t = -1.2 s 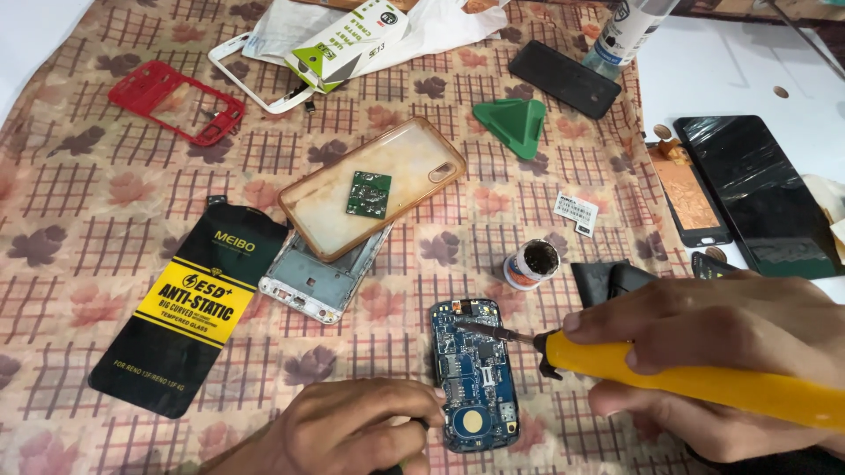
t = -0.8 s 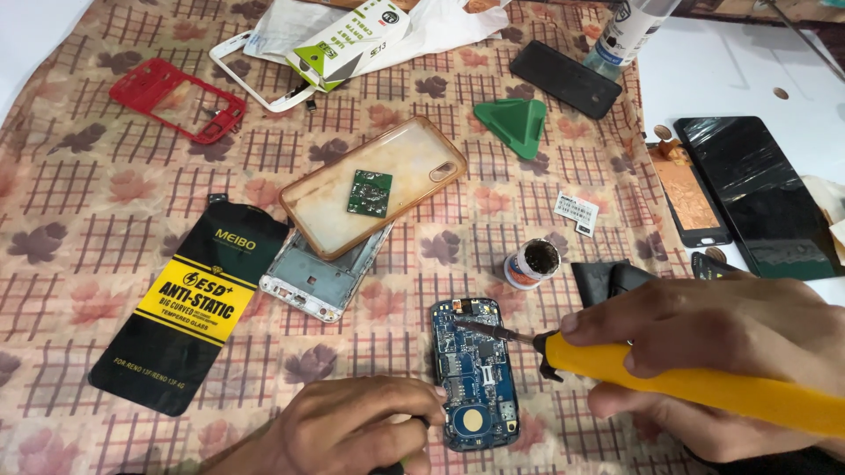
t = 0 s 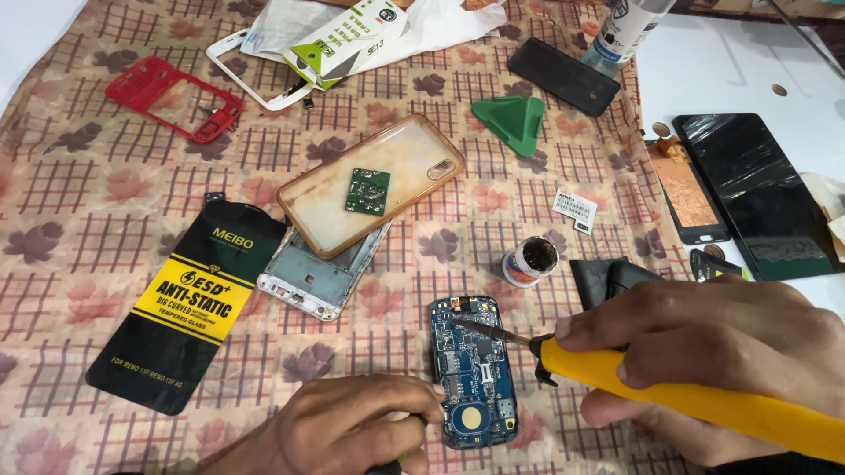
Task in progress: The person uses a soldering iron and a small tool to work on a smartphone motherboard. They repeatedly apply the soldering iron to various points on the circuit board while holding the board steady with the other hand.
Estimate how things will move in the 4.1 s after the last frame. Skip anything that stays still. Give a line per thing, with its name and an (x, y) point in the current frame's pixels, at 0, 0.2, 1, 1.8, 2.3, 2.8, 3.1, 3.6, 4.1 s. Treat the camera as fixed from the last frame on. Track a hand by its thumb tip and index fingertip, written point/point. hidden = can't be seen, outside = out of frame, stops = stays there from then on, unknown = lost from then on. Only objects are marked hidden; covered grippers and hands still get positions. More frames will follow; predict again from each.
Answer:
yellow soldering iron: (654, 384) (654, 386) (663, 381) (657, 393) (655, 397) (658, 422) (696, 428) (763, 347) (749, 394)
green and black screwdriver: (389, 467) (390, 468) (390, 469) (391, 470) (387, 468) (382, 466) (381, 455) (382, 435) (392, 437)
left hand: (431, 451)/(406, 432) (434, 459)/(407, 430) (434, 451)/(408, 435) (431, 452)/(408, 437) (430, 449)/(404, 433) (427, 445)/(397, 432) (419, 456)/(399, 429) (418, 436)/(396, 413) (419, 447)/(399, 419)
right hand: (587, 409)/(625, 359) (585, 412)/(631, 363) (606, 403)/(644, 356) (593, 409)/(633, 373) (588, 419)/(631, 374) (600, 438)/(626, 393) (626, 448)/(667, 394) (776, 369)/outside (759, 419)/(794, 382)

